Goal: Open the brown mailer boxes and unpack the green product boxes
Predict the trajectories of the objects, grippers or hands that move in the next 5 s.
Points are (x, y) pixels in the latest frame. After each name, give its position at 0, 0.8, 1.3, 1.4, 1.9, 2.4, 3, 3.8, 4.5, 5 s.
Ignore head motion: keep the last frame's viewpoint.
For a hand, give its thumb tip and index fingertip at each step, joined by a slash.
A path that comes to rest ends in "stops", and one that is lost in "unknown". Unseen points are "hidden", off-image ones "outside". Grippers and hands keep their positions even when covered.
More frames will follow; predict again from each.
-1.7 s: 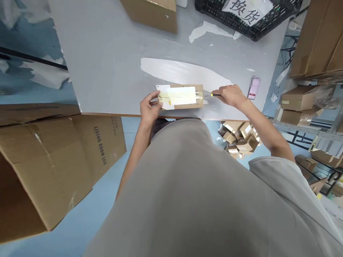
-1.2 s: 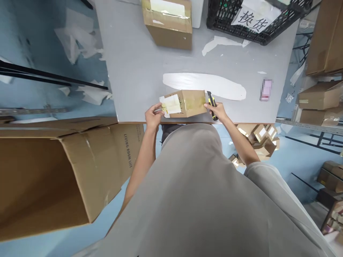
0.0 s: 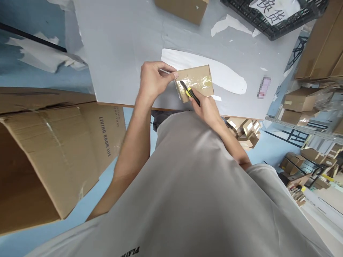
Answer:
yellow and black utility knife: (191, 94) (186, 98) (198, 99) (215, 90) (212, 91) (212, 91) (213, 95) (213, 97) (212, 103) (212, 96)
left hand: (180, 75)/(175, 72) (178, 78)/(176, 74) (179, 75)/(174, 73) (183, 76)/(178, 69) (211, 96)/(207, 83) (209, 97)/(210, 83) (208, 100)/(209, 84) (206, 101)/(206, 85) (207, 105)/(207, 91) (206, 102)/(207, 87)
right hand: (184, 98)/(185, 88) (184, 101)/(183, 99) (196, 102)/(195, 97) (206, 93)/(207, 88) (208, 92)/(209, 85) (213, 96)/(212, 86) (214, 102)/(214, 93) (213, 103)/(212, 97) (211, 109)/(213, 102) (212, 104)/(212, 99)

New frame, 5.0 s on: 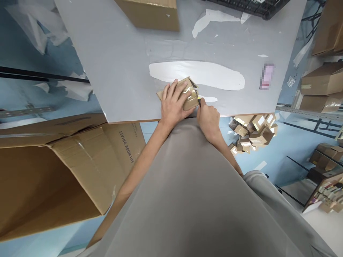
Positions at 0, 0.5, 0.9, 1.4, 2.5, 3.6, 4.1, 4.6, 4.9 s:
small brown mailer box: (181, 94) (181, 94) (168, 99) (179, 95) (182, 95) (183, 98) (184, 95) (184, 98) (183, 98)
yellow and black utility knife: (199, 101) (210, 101) (194, 92) (206, 95) hidden (221, 94) stops
left hand: (196, 107)/(194, 91) (195, 108)/(189, 89) (161, 113)/(150, 95) (158, 98)/(159, 93) (171, 114)/(166, 105) (169, 111)/(158, 101) (172, 110)/(160, 93) (172, 111)/(161, 94) (177, 104)/(175, 90)
right hand: (200, 108)/(201, 102) (208, 105)/(208, 99) (192, 89)/(191, 92) (200, 90)/(203, 97) (196, 73)/(195, 69) (209, 96)/(205, 88) (200, 102)/(198, 96) (191, 95)/(187, 94) (190, 98)/(188, 93)

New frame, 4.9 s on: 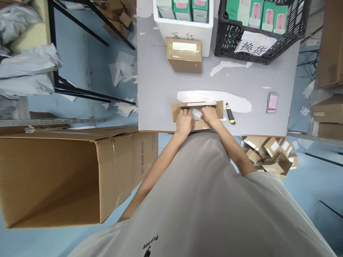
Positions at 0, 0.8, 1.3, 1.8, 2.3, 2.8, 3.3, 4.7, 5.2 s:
white packing paper: (197, 114) (196, 112) (192, 90) (182, 95) stops
green product box with pink picture: (196, 112) (196, 112) (196, 112) (196, 112) (198, 113) (200, 114) (200, 113) (183, 100) (169, 103)
left hand: (192, 120)/(192, 109) (189, 112)/(195, 108) (182, 91)/(188, 88) (177, 101)/(178, 91) (190, 117)/(192, 109) (190, 119)/(194, 113) (191, 119)/(194, 112) (185, 113)/(182, 100) (177, 117)/(177, 103)
right hand: (203, 116)/(202, 112) (201, 115)/(194, 107) (192, 90)/(189, 88) (211, 99)/(209, 94) (205, 111)/(202, 104) (208, 114)/(204, 112) (207, 117)/(206, 112) (194, 96)/(195, 87) (182, 97)/(190, 71)

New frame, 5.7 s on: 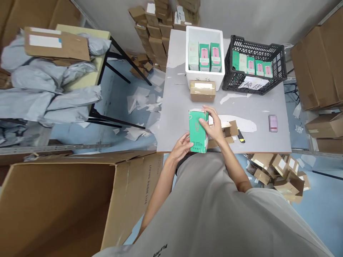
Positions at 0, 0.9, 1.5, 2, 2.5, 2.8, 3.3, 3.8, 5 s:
green product box with pink picture: (198, 131) (176, 124) (212, 135) (223, 131) (229, 130) (228, 130) (224, 129) (221, 128) (224, 131)
left hand: (194, 144)/(194, 133) (177, 139)/(169, 127) (204, 141)/(212, 138) (217, 141)/(214, 137) (219, 140)/(219, 138) (224, 146)/(216, 138) (217, 143)/(212, 137) (209, 139)/(211, 136) (221, 144)/(213, 136)
right hand: (199, 120)/(200, 111) (179, 118)/(186, 111) (218, 116)/(211, 116) (227, 119)/(221, 114) (243, 116)/(231, 111) (239, 117)/(231, 112) (229, 119)/(226, 113) (236, 117)/(227, 111) (230, 119)/(227, 114)

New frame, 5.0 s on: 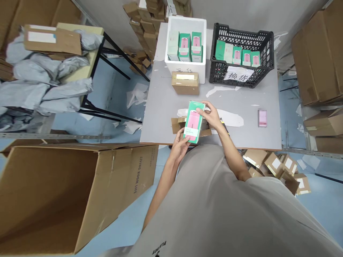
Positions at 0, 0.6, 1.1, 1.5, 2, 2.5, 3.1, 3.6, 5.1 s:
green product box with pink picture: (194, 122) (195, 121) (195, 123) (192, 118) (193, 117) (190, 116) (193, 119) (191, 121) (194, 130)
left hand: (190, 136)/(185, 128) (185, 134)/(186, 130) (186, 135)/(190, 128) (192, 133)/(185, 129) (189, 132)/(183, 126) (193, 134)/(182, 125) (195, 134)/(184, 126) (184, 133)/(186, 131) (182, 122)/(185, 124)
right hand: (196, 109)/(199, 104) (197, 110)/(199, 105) (197, 108)/(195, 103) (197, 106)/(199, 94) (192, 110)/(194, 97) (192, 109)/(195, 95) (194, 108)/(195, 102) (195, 108)/(193, 104) (196, 140)/(195, 131)

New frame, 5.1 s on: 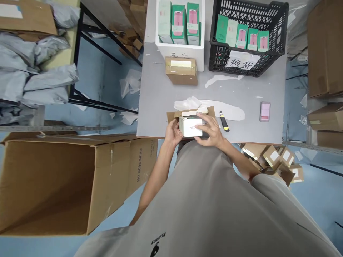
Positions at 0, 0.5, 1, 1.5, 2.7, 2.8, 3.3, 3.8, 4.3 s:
green product box with pink picture: (191, 126) (196, 109) (187, 108) (189, 110) (177, 116) (177, 115) (173, 97) (173, 99) (165, 96)
left hand: (178, 117)/(182, 119) (182, 127)/(179, 125) (185, 107)/(177, 100) (194, 90)/(191, 94) (166, 84)/(176, 97) (166, 84)/(175, 96) (155, 102)/(155, 105) (157, 126)/(156, 117) (152, 109)/(158, 107)
right hand: (193, 138)/(192, 129) (206, 99)/(206, 96) (196, 102)/(190, 112) (195, 117)/(183, 126) (181, 142)/(184, 143) (180, 141)/(183, 143) (182, 96)/(193, 92) (192, 83)/(185, 92) (181, 94)/(188, 94)

